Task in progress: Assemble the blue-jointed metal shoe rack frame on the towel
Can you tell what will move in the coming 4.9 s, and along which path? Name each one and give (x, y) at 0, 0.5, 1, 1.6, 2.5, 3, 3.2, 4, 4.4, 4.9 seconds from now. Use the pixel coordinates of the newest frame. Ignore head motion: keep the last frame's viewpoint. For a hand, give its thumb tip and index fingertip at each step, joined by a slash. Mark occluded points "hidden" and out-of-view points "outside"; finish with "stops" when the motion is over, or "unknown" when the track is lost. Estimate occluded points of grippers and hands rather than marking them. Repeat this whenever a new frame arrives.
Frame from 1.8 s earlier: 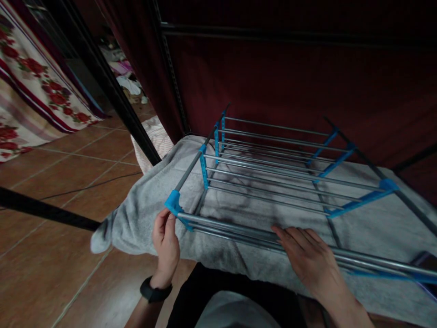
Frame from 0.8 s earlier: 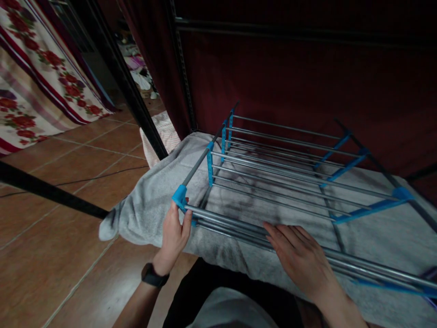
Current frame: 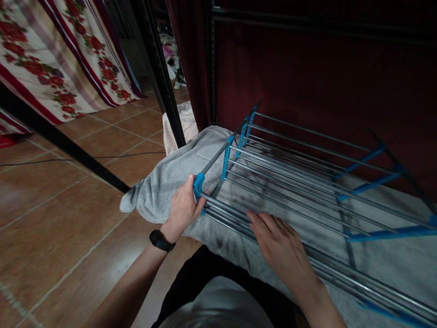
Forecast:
metal shoe rack with blue joints: (294, 194) (294, 194) (294, 195) (297, 192) (306, 193) (309, 193) (309, 194) (310, 194) stops
left hand: (205, 196)/(191, 176) (205, 195)/(196, 174) (205, 195)/(195, 175) (206, 195)/(197, 177) (205, 191)/(197, 177) (203, 198)/(196, 177) (202, 198)/(196, 177) (195, 188)/(190, 169) (202, 171)/(210, 186) (205, 173)/(212, 185)
right hand: (259, 230)/(248, 214) (253, 227)/(243, 213) (244, 222)/(236, 207) (248, 221)/(236, 208) (247, 220)/(237, 205) (247, 220)/(237, 205) (247, 221)/(237, 204) (256, 226)/(249, 208) (260, 225)/(257, 217) (259, 226)/(258, 219)

